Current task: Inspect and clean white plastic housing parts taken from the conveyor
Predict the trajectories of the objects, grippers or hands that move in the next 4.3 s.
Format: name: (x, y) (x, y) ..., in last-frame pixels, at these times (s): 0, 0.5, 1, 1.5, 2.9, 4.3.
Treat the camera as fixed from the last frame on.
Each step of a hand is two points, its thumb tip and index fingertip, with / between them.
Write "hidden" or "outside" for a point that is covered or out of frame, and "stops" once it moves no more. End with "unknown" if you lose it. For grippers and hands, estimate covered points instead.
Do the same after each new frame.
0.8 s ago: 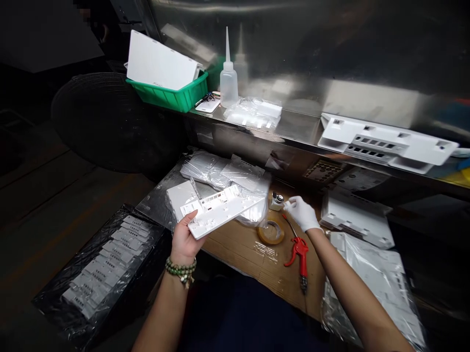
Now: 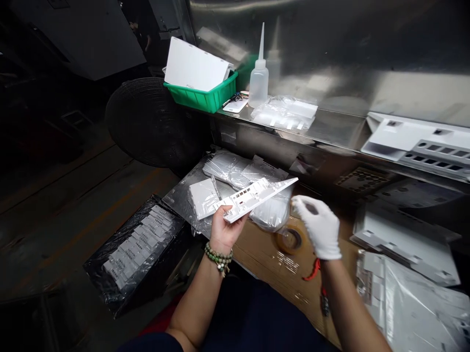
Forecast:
white plastic housing panel: (256, 198) (263, 200) (246, 195) (244, 197) (249, 232) (246, 221)
left hand: (234, 206)/(236, 196) (244, 208)/(250, 194) (232, 202)/(232, 184) (227, 207)/(223, 183) (222, 241)/(225, 209) (199, 202)/(228, 202)
right hand: (296, 202)/(295, 198) (255, 233)/(252, 225) (256, 247)/(250, 239) (260, 241)/(254, 233) (300, 192)/(298, 187) (292, 238)/(294, 241)

